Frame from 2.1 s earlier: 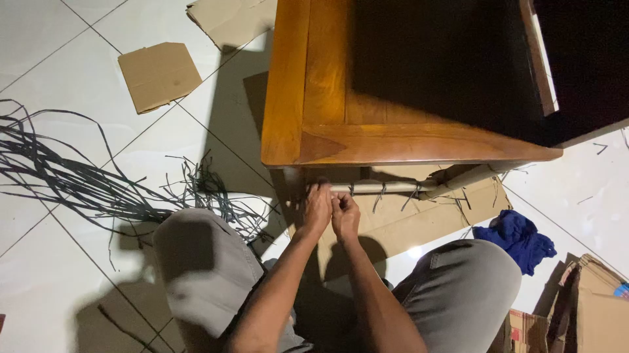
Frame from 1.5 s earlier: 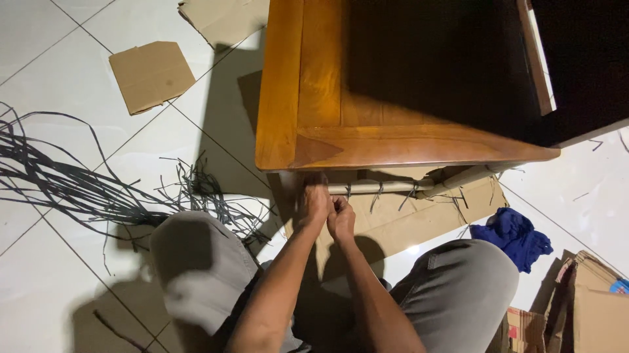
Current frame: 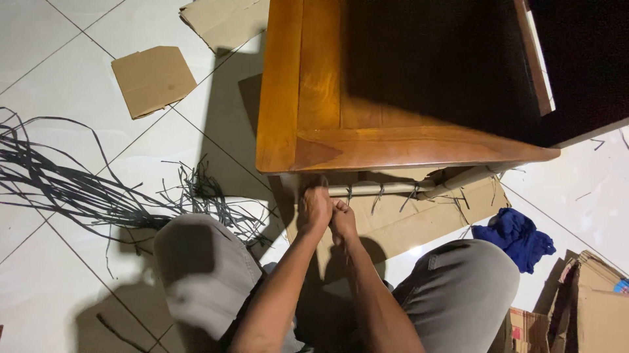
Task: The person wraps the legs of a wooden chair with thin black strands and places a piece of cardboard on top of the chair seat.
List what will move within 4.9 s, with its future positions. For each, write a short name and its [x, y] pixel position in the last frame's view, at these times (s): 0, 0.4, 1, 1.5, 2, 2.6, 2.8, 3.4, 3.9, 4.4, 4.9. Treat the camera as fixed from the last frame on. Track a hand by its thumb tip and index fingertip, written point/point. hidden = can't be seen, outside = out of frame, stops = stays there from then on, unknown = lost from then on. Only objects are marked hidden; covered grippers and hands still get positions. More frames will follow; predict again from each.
left hand: [332, 195]/[327, 200] [322, 194]/[321, 197] [325, 199]/[325, 201] [325, 198]/[326, 198] [324, 199]/[331, 196] stops

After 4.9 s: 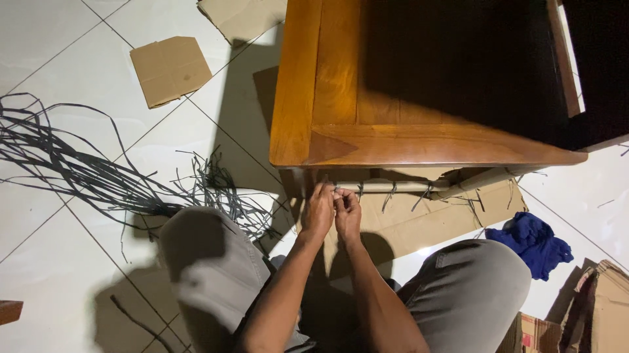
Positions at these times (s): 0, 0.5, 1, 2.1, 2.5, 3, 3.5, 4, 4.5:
wooden chair: [417, 65] [417, 65] [417, 65] [417, 65] [417, 65] [417, 65] [417, 65] [417, 65] [450, 65]
left hand: [331, 195]/[334, 191] [330, 195]/[334, 192] [330, 193]/[333, 191] [329, 191]/[332, 187] [330, 193]/[332, 186] [329, 191]/[334, 188] [325, 199]/[338, 194] [274, 184]/[277, 178] [298, 132]/[282, 114]
right hand: [336, 194]/[337, 191] [336, 193]/[337, 191] [337, 193]/[337, 190] [338, 198]/[344, 194] [339, 198]/[346, 193] [352, 192]/[358, 190] [372, 202]/[373, 201] [466, 194]/[479, 178] [486, 184]/[545, 189]

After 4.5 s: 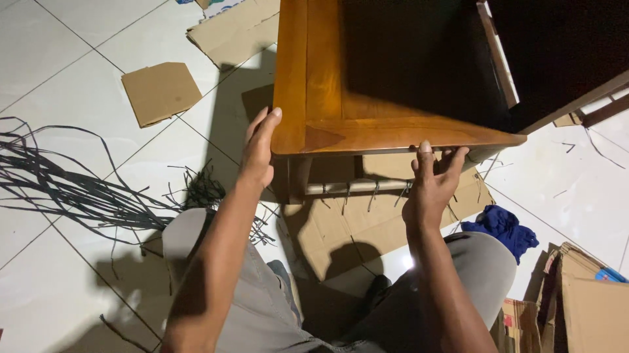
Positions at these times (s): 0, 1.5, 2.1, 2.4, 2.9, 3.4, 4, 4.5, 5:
wooden chair: [388, 61] [385, 52] [380, 58] [379, 57] [369, 48] stops
left hand: [282, 108]/[268, 105] [336, 98]/[336, 107] [344, 116]/[337, 147] [347, 130]/[342, 150] [407, 212]/[397, 214] [431, 285]/[424, 276] [409, 289]/[416, 288] [410, 286]/[413, 280] [409, 285]/[410, 279]
right hand: [424, 143]/[466, 148] [455, 94]/[486, 76] [461, 89]/[487, 80] [465, 104]/[477, 96] [413, 163]/[428, 145] [399, 246]/[408, 233] [431, 294]/[437, 288] [444, 306]/[467, 303] [451, 307]/[465, 310]

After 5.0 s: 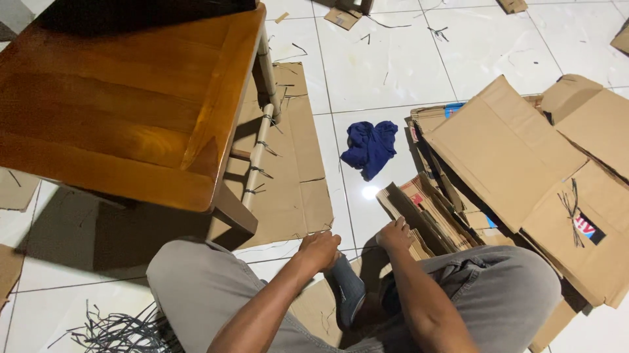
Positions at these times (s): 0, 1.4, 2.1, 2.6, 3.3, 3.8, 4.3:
curled cardboard piece: [395, 208] [284, 179] [205, 226] [189, 221] [189, 216] [192, 220] [185, 232]
left hand: [335, 252]/[334, 245] [277, 196]/[261, 170] [213, 226]/[190, 229] [181, 222]/[161, 221] [180, 229]/[175, 223] [167, 243]/[164, 234] [162, 255]/[164, 252]
right hand: [383, 232]/[395, 223] [304, 179]/[306, 177] [219, 231]/[218, 227] [196, 232]/[193, 209] [187, 230]/[191, 207] [191, 239]/[202, 211] [198, 249]/[222, 217]

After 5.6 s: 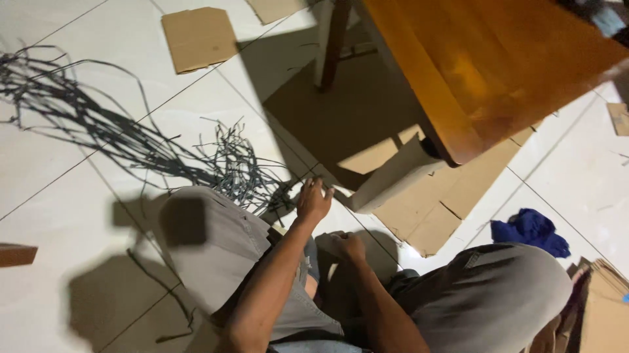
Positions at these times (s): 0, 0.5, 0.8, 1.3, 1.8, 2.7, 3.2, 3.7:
curled cardboard piece: [395, 178] [395, 178] [395, 178] [395, 178] [395, 178] [395, 178] [395, 178] [409, 166]
thin black strand: hidden hidden hidden [285, 189] [314, 194] [346, 195] [384, 189] [413, 174]
left hand: [332, 190]/[322, 181] [278, 197]/[267, 193] [274, 200]/[268, 198] [290, 188]/[287, 183] [310, 179]/[308, 178] [339, 172]/[338, 173] [379, 175]/[370, 170] [420, 180]/[403, 154]
right hand: [334, 237]/[342, 237] [318, 234]/[326, 232] [316, 236]/[323, 233] [317, 234]/[322, 230] [331, 208]/[327, 210] [357, 209]/[352, 218] [401, 202]/[397, 205] [422, 180]/[432, 169]

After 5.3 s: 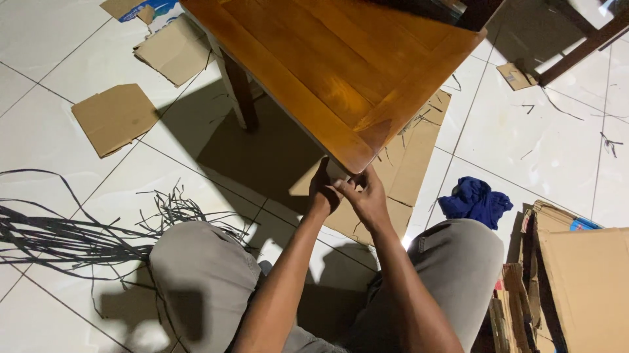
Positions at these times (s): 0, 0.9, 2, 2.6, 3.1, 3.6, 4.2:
thin black strand: [339, 180] [333, 175] [333, 180] [341, 181] [337, 187] [335, 193] [333, 197]
left hand: [325, 160]/[332, 159] [325, 159]/[327, 149] [333, 178]/[330, 177] [337, 182]/[336, 182] [335, 183]/[335, 184] [337, 189]/[337, 188] [338, 191]/[338, 189]
right hand: [339, 186]/[348, 170] [338, 181]/[349, 175] [339, 183]/[361, 176] [344, 180]/[354, 178] [342, 189]/[340, 190] [339, 196]/[337, 197] [340, 206]/[334, 204]

